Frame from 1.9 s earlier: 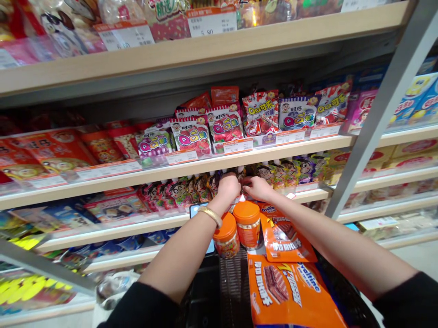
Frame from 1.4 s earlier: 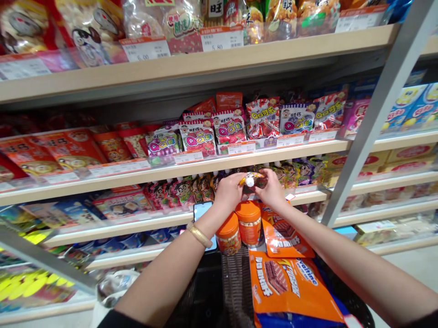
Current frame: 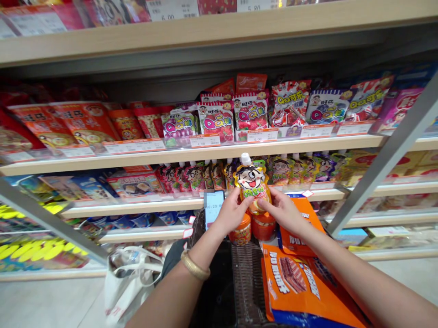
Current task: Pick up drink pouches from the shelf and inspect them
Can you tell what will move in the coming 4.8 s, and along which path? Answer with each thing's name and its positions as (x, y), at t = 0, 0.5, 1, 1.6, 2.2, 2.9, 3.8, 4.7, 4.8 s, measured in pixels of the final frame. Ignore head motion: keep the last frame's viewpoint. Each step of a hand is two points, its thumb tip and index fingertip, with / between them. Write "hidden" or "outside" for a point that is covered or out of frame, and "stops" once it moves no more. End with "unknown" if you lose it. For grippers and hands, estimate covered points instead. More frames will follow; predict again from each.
yellow drink pouch with white cap: (251, 184) (256, 181) (254, 181) (255, 181) (262, 177) (247, 182) (248, 183) (256, 183) (255, 182)
left hand: (253, 197)/(251, 193) (262, 208)/(256, 193) (260, 207)/(255, 191) (259, 206)/(254, 189) (258, 203)/(254, 190) (253, 197)/(252, 191) (245, 192)/(248, 187) (247, 197)/(253, 192) (252, 201)/(253, 197)
right hand: (257, 200)/(254, 194) (261, 197)/(259, 192) (259, 200)/(257, 194) (258, 201)/(259, 192) (259, 200)/(269, 193) (258, 207)/(251, 196) (258, 210)/(248, 200) (258, 206)/(261, 187) (258, 205)/(261, 187)

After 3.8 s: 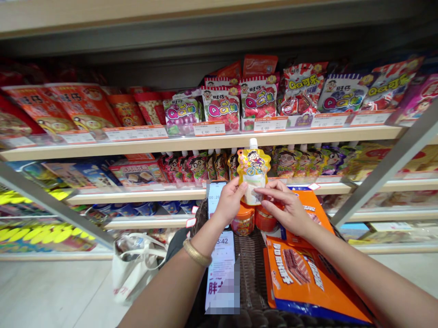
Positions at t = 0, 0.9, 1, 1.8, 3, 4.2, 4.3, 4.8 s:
yellow drink pouch with white cap: (253, 173) (261, 174) (261, 173) (259, 185) (260, 188) (271, 164) (272, 163) (270, 158)
left hand: (250, 183)/(253, 178) (252, 188)/(257, 183) (257, 192)/(258, 188) (258, 194)/(254, 183) (258, 192)/(253, 184) (266, 170)/(267, 172) (268, 170)/(269, 173) unknown
right hand: (263, 201)/(253, 191) (263, 197)/(267, 178) (263, 196)/(267, 178) (271, 193)/(272, 175) (273, 194)/(270, 178) (280, 168)/(281, 173) (279, 168)/(280, 172) (270, 166)/(268, 167)

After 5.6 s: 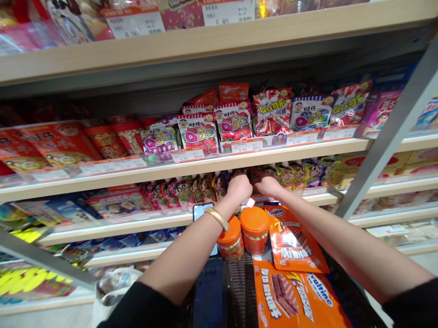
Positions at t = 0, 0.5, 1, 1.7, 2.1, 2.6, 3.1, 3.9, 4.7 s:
purple drink pouch with white cap: hidden (250, 188) (249, 191) (247, 196) (244, 194) (244, 194) (244, 193) (248, 192) (233, 197)
left hand: (245, 185)/(247, 181) (237, 197)/(249, 185) (234, 200)/(247, 183) (242, 211)/(242, 199) (247, 221)/(245, 203) (246, 219)/(245, 202) (246, 218)/(245, 201) (243, 216)/(237, 207) (225, 206)/(239, 205)
right hand: (254, 183)/(250, 177) (251, 186)/(249, 180) (248, 202)/(251, 196) (245, 216)/(246, 210) (246, 215)/(245, 205) (246, 220)/(244, 203) (247, 219)/(244, 203) (248, 217)/(256, 206) (244, 233)/(233, 225)

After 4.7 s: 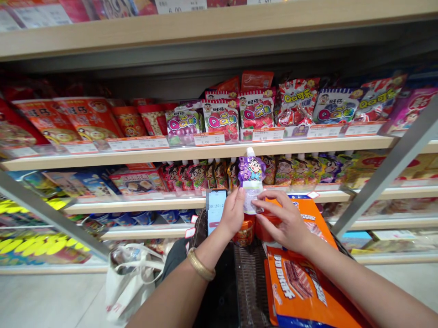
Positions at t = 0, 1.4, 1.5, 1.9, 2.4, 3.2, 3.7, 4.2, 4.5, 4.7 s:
purple drink pouch with white cap: (252, 180) (263, 182) (269, 185) (264, 191) (260, 199) (254, 194) (282, 173) (282, 169) (284, 166) (283, 166)
left hand: (245, 187)/(255, 189) (254, 195)/(255, 178) (256, 199)/(254, 177) (258, 202)/(252, 184) (253, 203)/(244, 194) (249, 201)/(238, 192) (261, 182)/(263, 170) (267, 179)/(260, 179) unknown
right hand: (262, 214)/(252, 204) (262, 206)/(264, 188) (262, 204)/(267, 189) (267, 204)/(263, 193) (271, 208)/(270, 188) (273, 209)/(276, 197) (280, 178)/(268, 171) (281, 175)/(280, 181) stops

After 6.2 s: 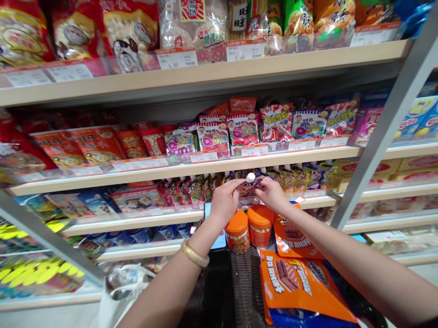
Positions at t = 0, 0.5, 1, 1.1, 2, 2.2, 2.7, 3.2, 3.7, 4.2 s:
purple drink pouch with white cap: (250, 185) (249, 193) (249, 195) (250, 194) (253, 195) (253, 194) (258, 190) (242, 196) (240, 201) (240, 202)
left hand: (237, 188)/(245, 181) (256, 206)/(252, 202) (254, 211)/(252, 204) (256, 216)/(251, 203) (259, 226)/(248, 202) (259, 225)/(249, 202) (254, 218)/(252, 201) (244, 203)/(249, 198) (232, 200)/(244, 201) (232, 200)/(243, 200)
right hand: (252, 190)/(248, 189) (257, 198)/(262, 206) (253, 215)/(251, 207) (253, 215)/(251, 207) (255, 215)/(252, 209) (255, 216)/(253, 208) (259, 209)/(266, 202) (253, 222)/(247, 208) stops

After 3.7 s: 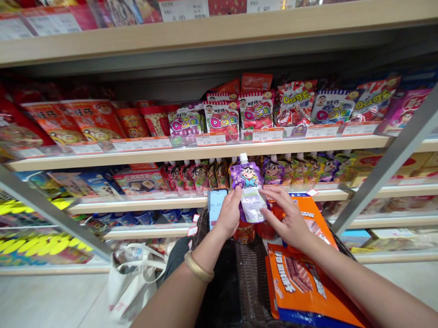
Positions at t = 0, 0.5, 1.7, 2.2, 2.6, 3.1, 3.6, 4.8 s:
purple drink pouch with white cap: (248, 188) (249, 189) (249, 189) (255, 197) (256, 201) (249, 189) (268, 171) (254, 171)
left hand: (241, 186)/(252, 188) (241, 186)/(252, 188) (260, 202)/(254, 194) (262, 207)/(261, 198) (264, 206)/(266, 193) (256, 199)/(257, 192) (258, 202)/(269, 187) (246, 182)/(254, 183)
right hand: (265, 209)/(259, 193) (264, 211)/(258, 195) (265, 210)/(259, 197) (271, 209)/(268, 194) (272, 214)/(277, 204) (267, 208)/(259, 195) (264, 193)/(260, 193) (264, 174)/(263, 180)

